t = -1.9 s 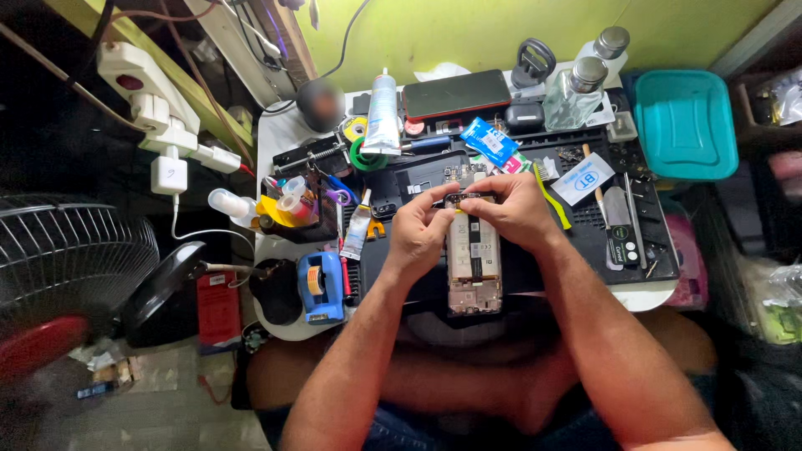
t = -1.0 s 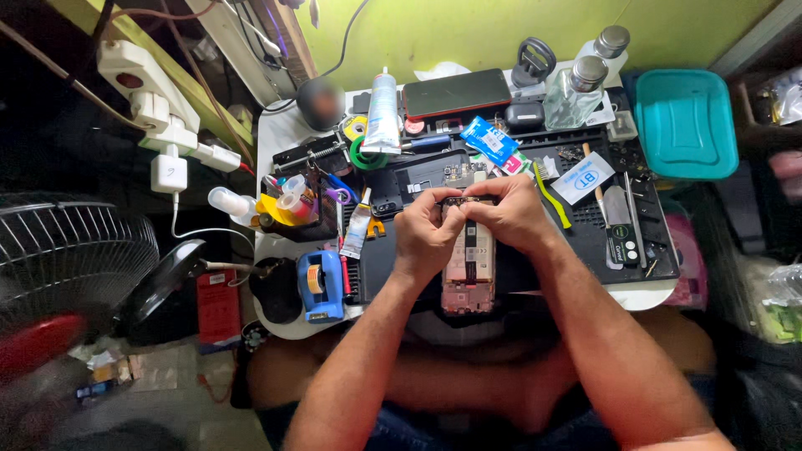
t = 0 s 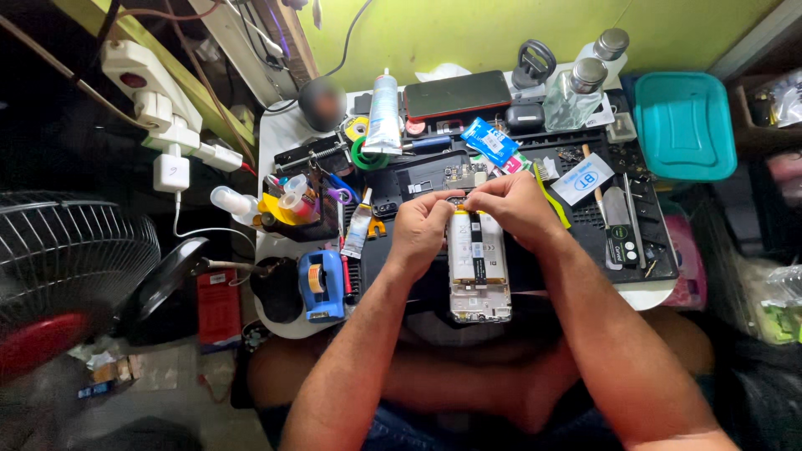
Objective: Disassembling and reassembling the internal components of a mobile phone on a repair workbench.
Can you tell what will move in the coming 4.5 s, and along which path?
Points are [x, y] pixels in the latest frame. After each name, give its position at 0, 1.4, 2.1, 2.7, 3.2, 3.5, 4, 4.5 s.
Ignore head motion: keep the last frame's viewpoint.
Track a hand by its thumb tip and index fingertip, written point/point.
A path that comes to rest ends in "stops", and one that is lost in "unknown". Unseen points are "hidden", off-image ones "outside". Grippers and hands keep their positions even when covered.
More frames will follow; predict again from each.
opened phone chassis with battery: [477, 258] [473, 259] [451, 229] [424, 192] [429, 192] stops
left hand: [449, 206]/[463, 195] [456, 208]/[467, 196] [431, 185]/[448, 176] [421, 181]/[417, 164] [430, 180]/[415, 170] [432, 179]/[417, 170] [431, 180]/[416, 167] [425, 183]/[419, 168]
right hand: [465, 204]/[461, 202] [461, 204]/[463, 202] [484, 187]/[477, 177] [505, 202]/[491, 152] [487, 181]/[485, 184] [483, 178]/[486, 184] [482, 178]/[486, 177] [489, 179]/[488, 187]

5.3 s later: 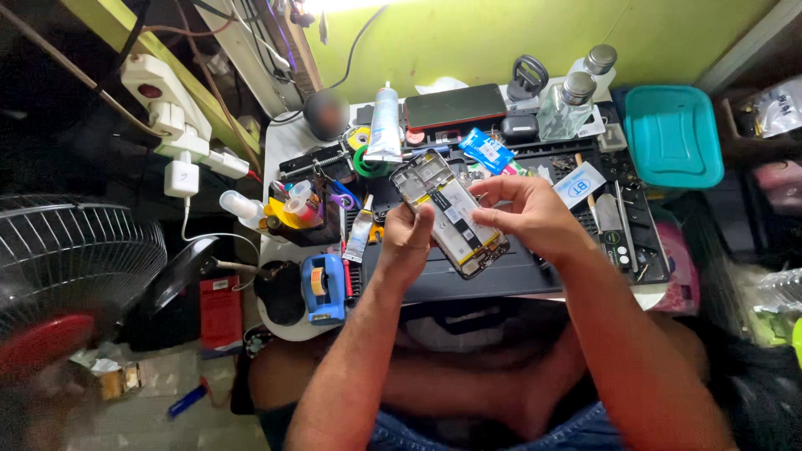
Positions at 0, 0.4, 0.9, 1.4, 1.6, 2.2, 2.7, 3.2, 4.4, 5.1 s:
opened phone chassis with battery: [450, 214] [435, 221] [461, 267] [442, 255] [441, 249] [451, 239] [450, 243] [447, 258] [457, 259] [456, 257]
phone motherboard with metal shields: [464, 183] [464, 183] [464, 183] [467, 173] [482, 159] [462, 195] [452, 208] [453, 228] [469, 236] [469, 240]
left hand: [429, 200]/[449, 206] [433, 212]/[419, 190] [475, 239]/[477, 227] [454, 234]/[445, 210] [448, 225]/[429, 180] [434, 208]/[455, 195] [432, 208]/[451, 203] [434, 215]/[448, 233] [446, 218]/[458, 232] [449, 219]/[459, 228]
right hand: [471, 214]/[468, 191] [566, 145]/[567, 140] [485, 179]/[483, 156] [477, 175]/[483, 163] [488, 161]/[499, 150] [478, 196]/[472, 203] [472, 206]/[463, 213] [502, 201]/[503, 192] [498, 235]/[496, 201] [488, 238]/[479, 224]

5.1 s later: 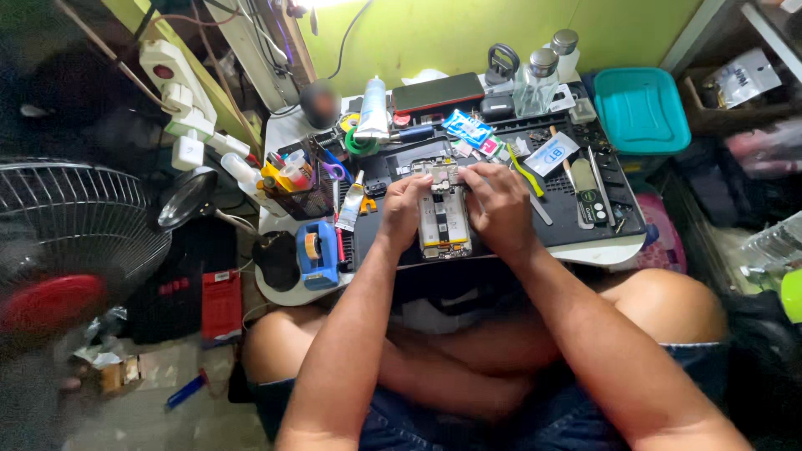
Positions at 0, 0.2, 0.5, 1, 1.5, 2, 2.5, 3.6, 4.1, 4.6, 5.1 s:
phone motherboard with metal shields: [447, 178] [452, 180] [449, 182] [445, 176] [441, 192] [449, 186] [441, 181] [442, 180] [456, 182] [465, 185] [467, 199]
left hand: [433, 175]/[443, 183] [434, 179]/[441, 188] [431, 175]/[443, 182] [425, 178]/[439, 185] [431, 174]/[438, 190] [429, 183]/[439, 184] [432, 176]/[437, 182] [429, 175]/[437, 180] [446, 177]/[452, 182] [450, 183]/[456, 187] [453, 186]/[460, 196]
right hand: [470, 189]/[459, 171] [472, 189]/[465, 168] [463, 189]/[462, 165] [449, 193]/[435, 194] [431, 211]/[456, 142] [426, 202]/[474, 157] [436, 208]/[457, 171] [469, 174]/[466, 159] [468, 183]/[462, 172] [473, 189]/[463, 150] [461, 192]/[460, 189]

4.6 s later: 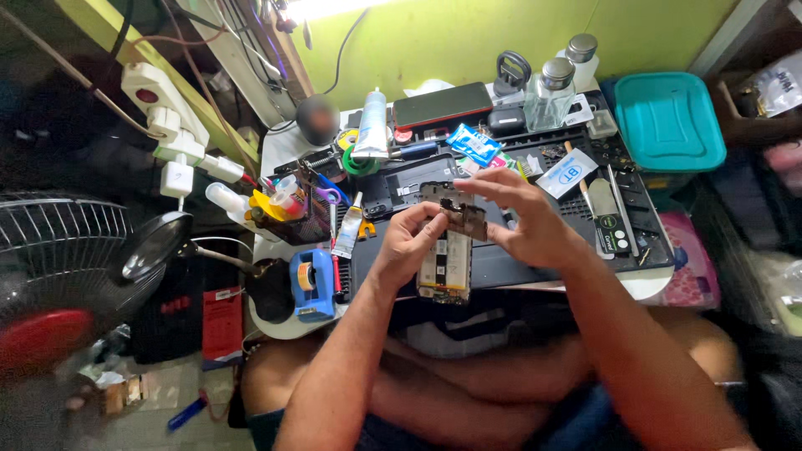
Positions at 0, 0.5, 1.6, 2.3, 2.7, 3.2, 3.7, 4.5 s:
phone motherboard with metal shields: [464, 219] [465, 236] [459, 192] [454, 197] [450, 198] [457, 194] [461, 173] [452, 203]
left hand: [447, 216]/[455, 219] [450, 220]/[458, 231] [461, 244]/[436, 177] stops
right hand: [473, 224]/[459, 183] [458, 230]/[456, 228] [480, 189]/[471, 170] [471, 194]/[456, 161] [467, 194]/[452, 158] [478, 190]/[469, 178] [478, 175]/[477, 162] [469, 200]/[469, 183]

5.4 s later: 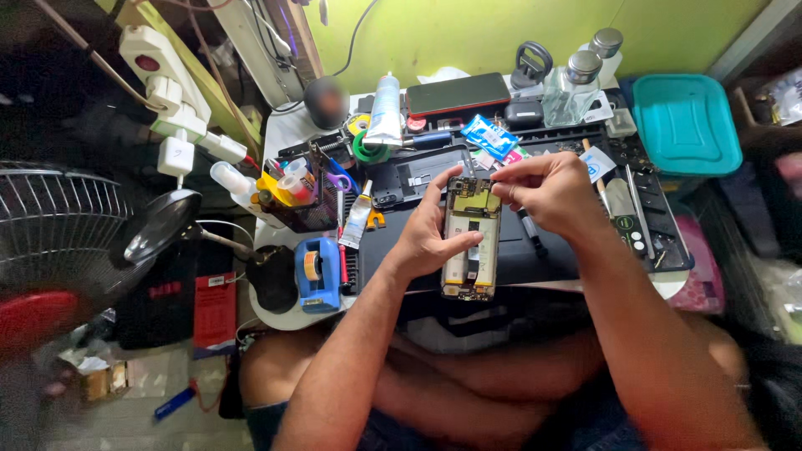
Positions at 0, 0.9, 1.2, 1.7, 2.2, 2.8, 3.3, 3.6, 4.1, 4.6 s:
left hand: [480, 237]/[462, 165] [479, 240]/[461, 170] [477, 240]/[459, 170] [475, 236]/[456, 168] [477, 238]/[456, 167] [475, 235]/[457, 166] [470, 232]/[451, 166] [470, 230]/[455, 167] [453, 196]/[455, 168] [453, 199]/[457, 169]
right hand: [493, 188]/[494, 177] [480, 195]/[499, 165] [476, 191]/[492, 165] [484, 189]/[492, 167] [485, 185]/[490, 167] [484, 187]/[497, 173] [493, 171]/[488, 175] [490, 185]/[491, 179] [479, 194]/[482, 164] [475, 194]/[487, 168]

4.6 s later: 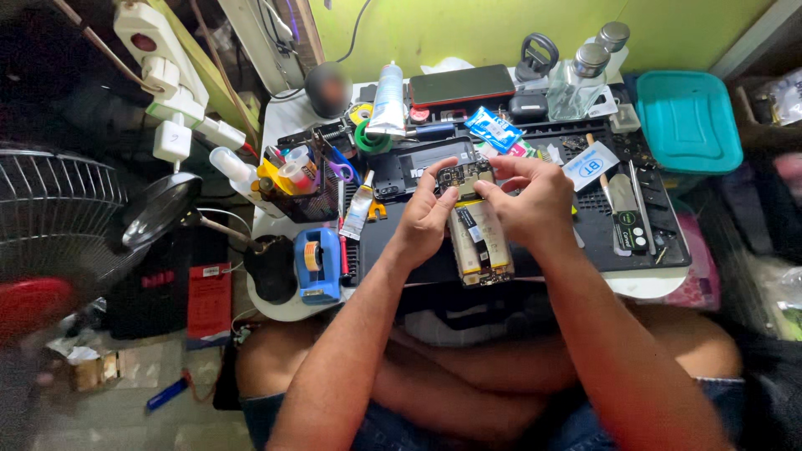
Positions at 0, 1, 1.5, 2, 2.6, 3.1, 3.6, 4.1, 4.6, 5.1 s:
left hand: [457, 191]/[462, 160] [450, 195]/[452, 159] [454, 195]/[455, 161] [456, 193]/[453, 160] [459, 194]/[458, 159] [457, 202]/[454, 163] [459, 203]/[454, 162] [458, 202]/[455, 159] [459, 207]/[455, 165] [447, 205]/[453, 159]
right hand: [480, 186]/[492, 160] [484, 173]/[493, 160] [483, 174]/[490, 157] [486, 205]/[474, 187] [505, 176]/[503, 159] [485, 180]/[490, 167] [479, 181]/[489, 165] [483, 177]/[491, 163] [481, 178]/[487, 168] [481, 178]/[487, 171]

